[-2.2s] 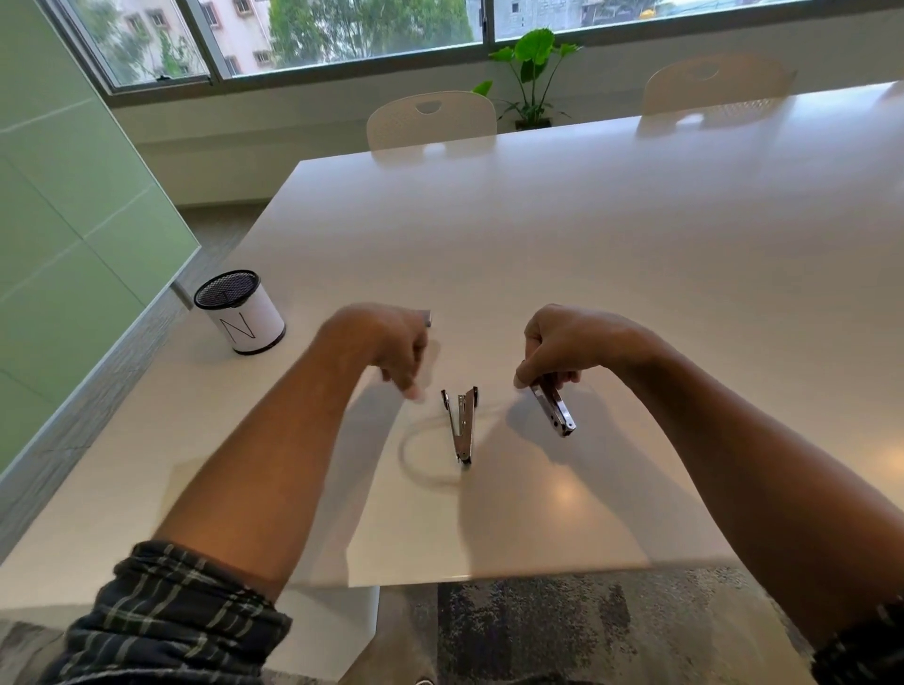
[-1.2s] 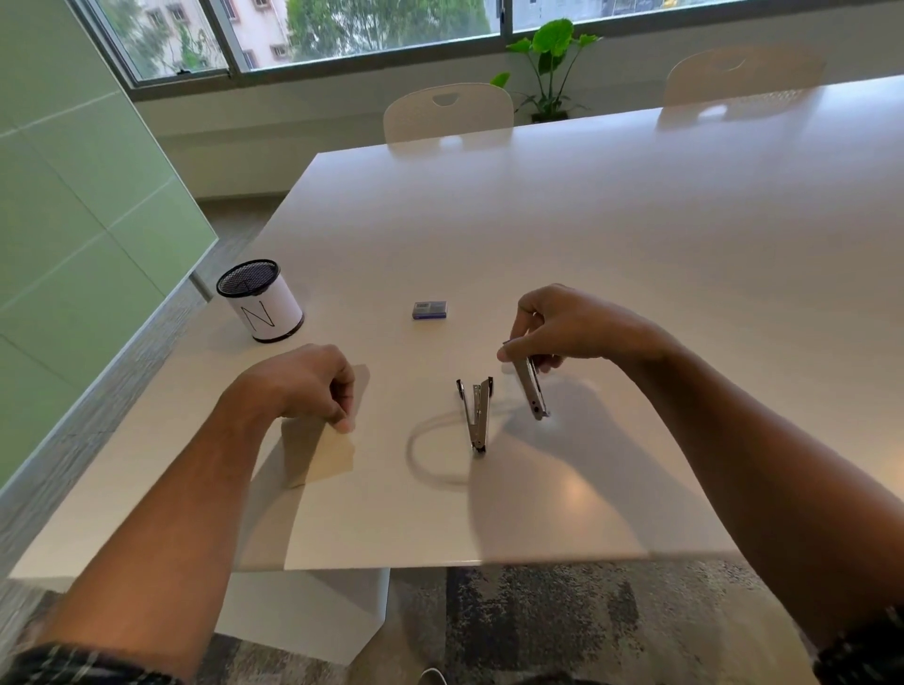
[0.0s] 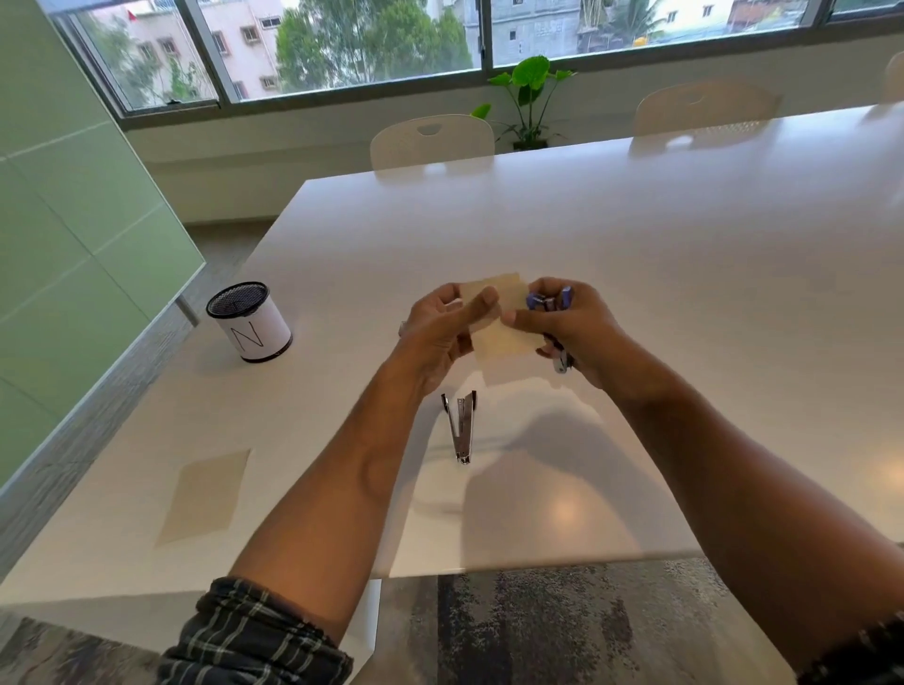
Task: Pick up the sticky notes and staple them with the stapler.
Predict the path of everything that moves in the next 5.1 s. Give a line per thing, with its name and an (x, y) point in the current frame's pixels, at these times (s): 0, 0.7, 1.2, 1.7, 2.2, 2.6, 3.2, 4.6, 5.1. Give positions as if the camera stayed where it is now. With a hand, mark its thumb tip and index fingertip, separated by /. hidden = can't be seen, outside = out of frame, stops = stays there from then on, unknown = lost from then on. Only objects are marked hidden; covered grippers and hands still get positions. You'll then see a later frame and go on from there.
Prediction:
metal stapler with blue tips: (557, 325) (565, 304) (563, 337) (570, 312) (562, 311) (553, 323) (543, 330) (529, 328) (532, 337)
pale yellow sticky notes: (500, 316) (511, 328) (501, 338) (504, 329) (506, 328) (478, 309) (475, 296) (515, 294) (516, 289)
left hand: (501, 298)/(490, 294) (501, 351)/(510, 351) (490, 314)/(504, 338) (496, 333)/(500, 321) (502, 333)/(512, 327) (475, 327)/(473, 319) (474, 312)/(462, 310) (512, 311)/(495, 308) (517, 296)/(511, 302)
right hand: (506, 315)/(517, 312) (525, 308)/(525, 298) (530, 348)/(516, 344) (525, 310)/(518, 307) (512, 322)/(504, 305) (525, 323)/(521, 288) (528, 282)/(501, 317) (523, 300)/(513, 295) (518, 299)/(511, 302)

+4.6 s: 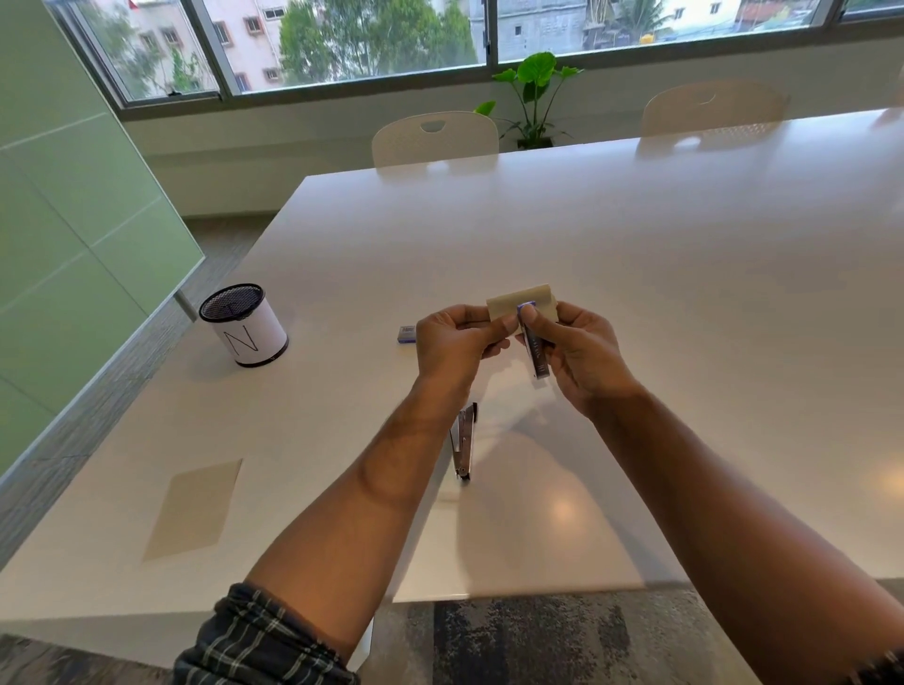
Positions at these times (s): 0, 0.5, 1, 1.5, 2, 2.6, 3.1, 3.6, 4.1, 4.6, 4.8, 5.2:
metal stapler with blue tips: (534, 340) (538, 349) (537, 339) (544, 355) (562, 334) (565, 319) (558, 307) (541, 304) (401, 232) (255, 243) (237, 263) (225, 265)
pale yellow sticky notes: (520, 305) (521, 299) (520, 293) (525, 310) (508, 303) (514, 316) (500, 313) (477, 305) (353, 259) (240, 273) (231, 289) (234, 296)
left hand: (516, 321)/(498, 318) (522, 307)/(515, 311) (535, 304)/(518, 297) (542, 316)/(533, 314) (493, 310)/(494, 305) (509, 335)/(517, 305) (471, 309)/(509, 322) (457, 308)/(453, 311) (326, 278)/(318, 271) (236, 328)/(239, 316) stops
right hand: (529, 312)/(518, 305) (523, 310)/(516, 312) (531, 302)/(524, 298) (529, 313)/(523, 319) (567, 294)/(540, 310) (532, 308)/(529, 294) (514, 314)/(521, 288) (498, 305)/(501, 309) (383, 255)/(392, 261) (271, 255)/(267, 262) (257, 271)/(253, 276) (248, 272)/(239, 269)

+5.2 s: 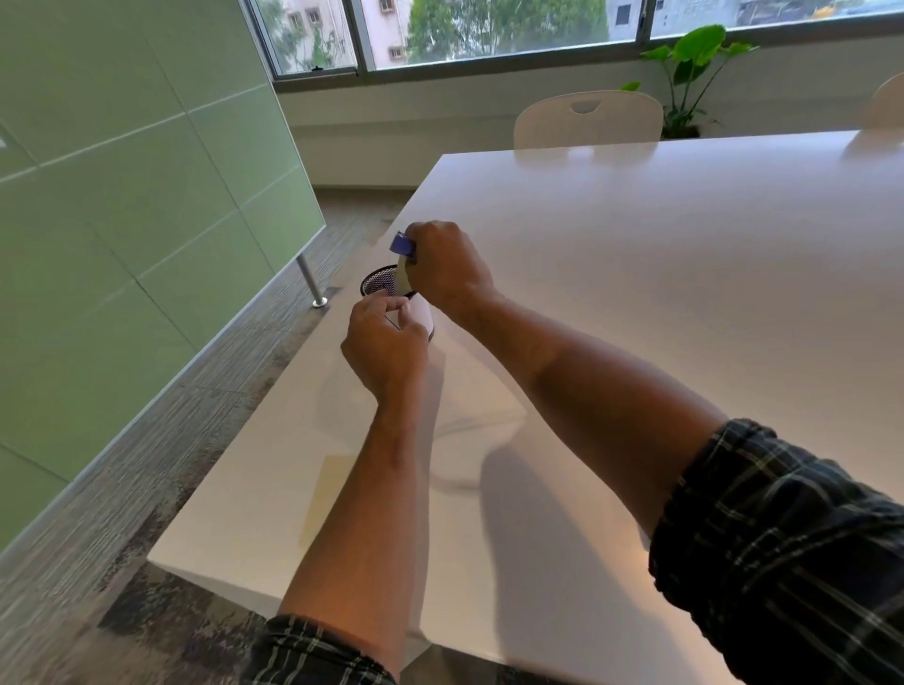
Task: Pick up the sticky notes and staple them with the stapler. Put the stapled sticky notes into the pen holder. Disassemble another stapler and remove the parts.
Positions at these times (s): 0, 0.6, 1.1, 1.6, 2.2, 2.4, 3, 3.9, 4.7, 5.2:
metal stapler with blue tips: (404, 246) (449, 255) (625, 317) (771, 464) (760, 514) stops
metal stapler with black tips: (659, 504) (659, 504) (659, 504) (659, 504) (659, 504) (659, 504) (656, 498) (647, 403) (637, 335) (634, 360)
left hand: (402, 309)/(403, 301) (409, 270)/(425, 262) (582, 276)/(597, 283) (733, 411)/(745, 423) (723, 452)/(738, 454) (723, 453)/(744, 454) (623, 405)/(632, 415) (637, 370)/(666, 386) (543, 337)/(561, 335) (542, 326)/(570, 323)
right hand: (422, 255)/(411, 250) (422, 256)/(443, 277) (609, 280)/(598, 304) (768, 426)/(760, 422) (765, 473)/(762, 463) (763, 474)/(760, 464) (631, 453)/(674, 445) (661, 373)/(657, 359) (715, 326)/(701, 316) (695, 362)/(664, 369)

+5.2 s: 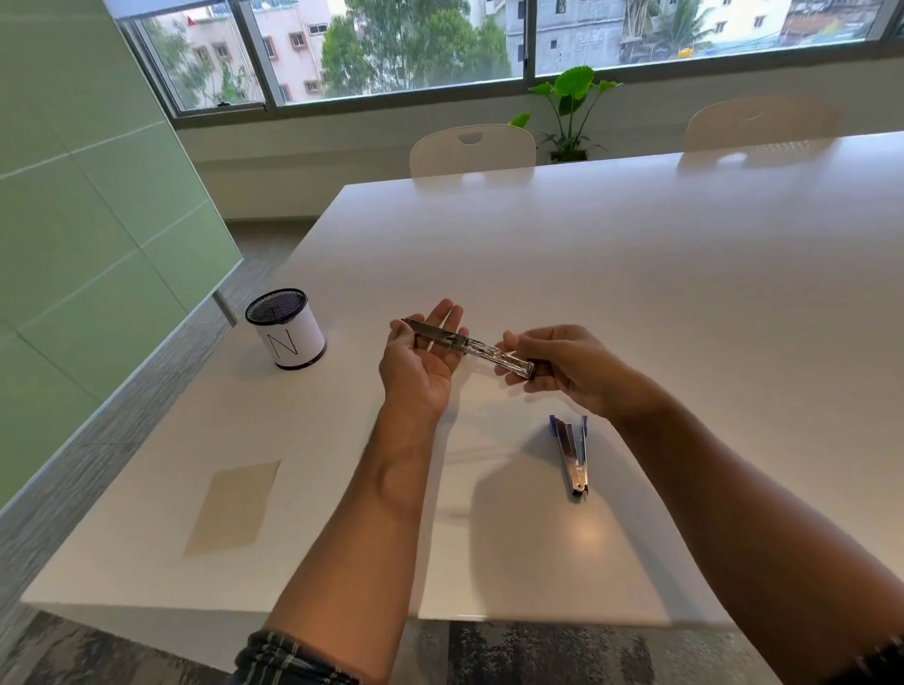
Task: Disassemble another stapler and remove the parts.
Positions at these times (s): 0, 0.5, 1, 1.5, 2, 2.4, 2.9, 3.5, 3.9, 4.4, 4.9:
metal stapler with black tips: (469, 347) (475, 348) (489, 357) (491, 371) (487, 405) (477, 402) (462, 420) (457, 417) (466, 411) (469, 391) (485, 384)
left hand: (402, 330)/(422, 324) (445, 322)/(442, 328) (502, 362)/(515, 338) (507, 367)/(515, 334) (504, 356)/(493, 361) (476, 395)/(479, 375) (473, 438)/(483, 417) (466, 428)/(487, 402) (453, 417)/(477, 402) (444, 405)/(444, 411) (463, 389)/(478, 380)
right hand: (509, 343)/(497, 353) (530, 325)/(526, 333) (526, 332)/(505, 338) (529, 335)/(510, 344) (515, 336)/(506, 350) (515, 335)/(506, 337) (516, 396)/(500, 385) (513, 432)/(507, 423) (516, 398)/(512, 402) (515, 394)/(506, 386) (531, 386)/(524, 377)

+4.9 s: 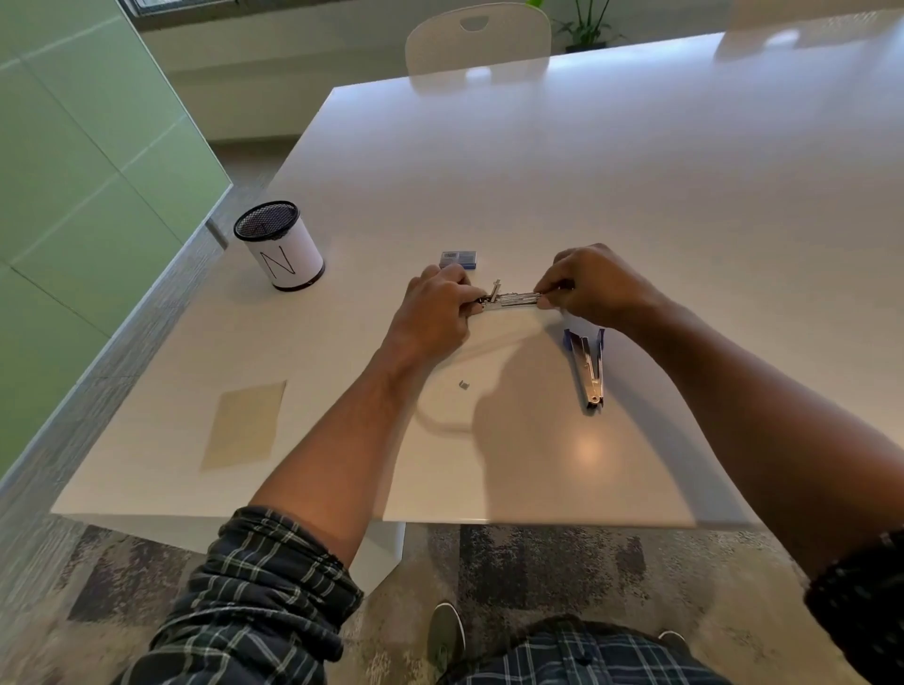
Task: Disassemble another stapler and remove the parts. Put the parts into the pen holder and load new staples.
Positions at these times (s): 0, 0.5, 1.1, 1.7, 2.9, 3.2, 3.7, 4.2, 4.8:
metal stapler with black tips: (494, 301) (472, 309) stops
small piece of staple strip: (463, 384) (463, 384) (458, 372) (397, 276) (280, 213) hidden hidden hidden hidden
left hand: (471, 306)/(487, 296) (469, 375)/(463, 356) (447, 365)/(454, 373) (395, 276)/(397, 287) (281, 227)/(261, 222) (281, 224)/(263, 216) (383, 223)/(369, 218) (459, 271)/(461, 239) (455, 276)/(465, 255)
right hand: (544, 300)/(537, 291) (483, 352)/(478, 351) (465, 374)/(476, 371) (399, 276)/(405, 279) (292, 210)/(279, 206) (284, 211)/(273, 208) (380, 208)/(376, 206) (496, 243)/(482, 243) (487, 274)/(486, 251)

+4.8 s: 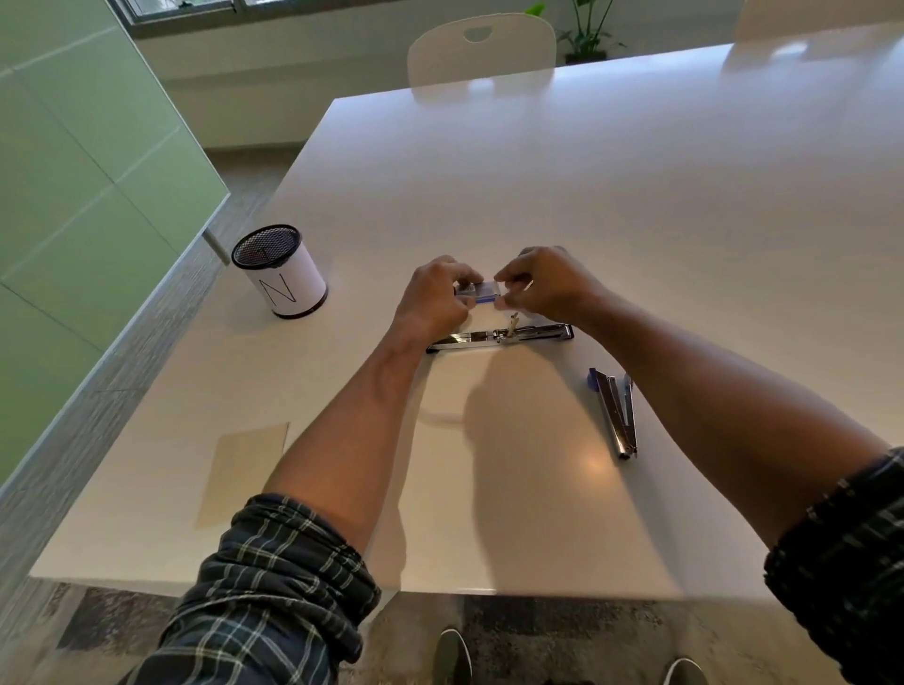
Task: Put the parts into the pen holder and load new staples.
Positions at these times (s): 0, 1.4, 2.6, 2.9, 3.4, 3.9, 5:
right hand: (503, 303)/(501, 278) (507, 290)/(516, 292) (518, 293)/(503, 285) (513, 295)/(498, 296) (530, 289)/(532, 280) (525, 299)/(525, 297) (517, 286)/(523, 287)

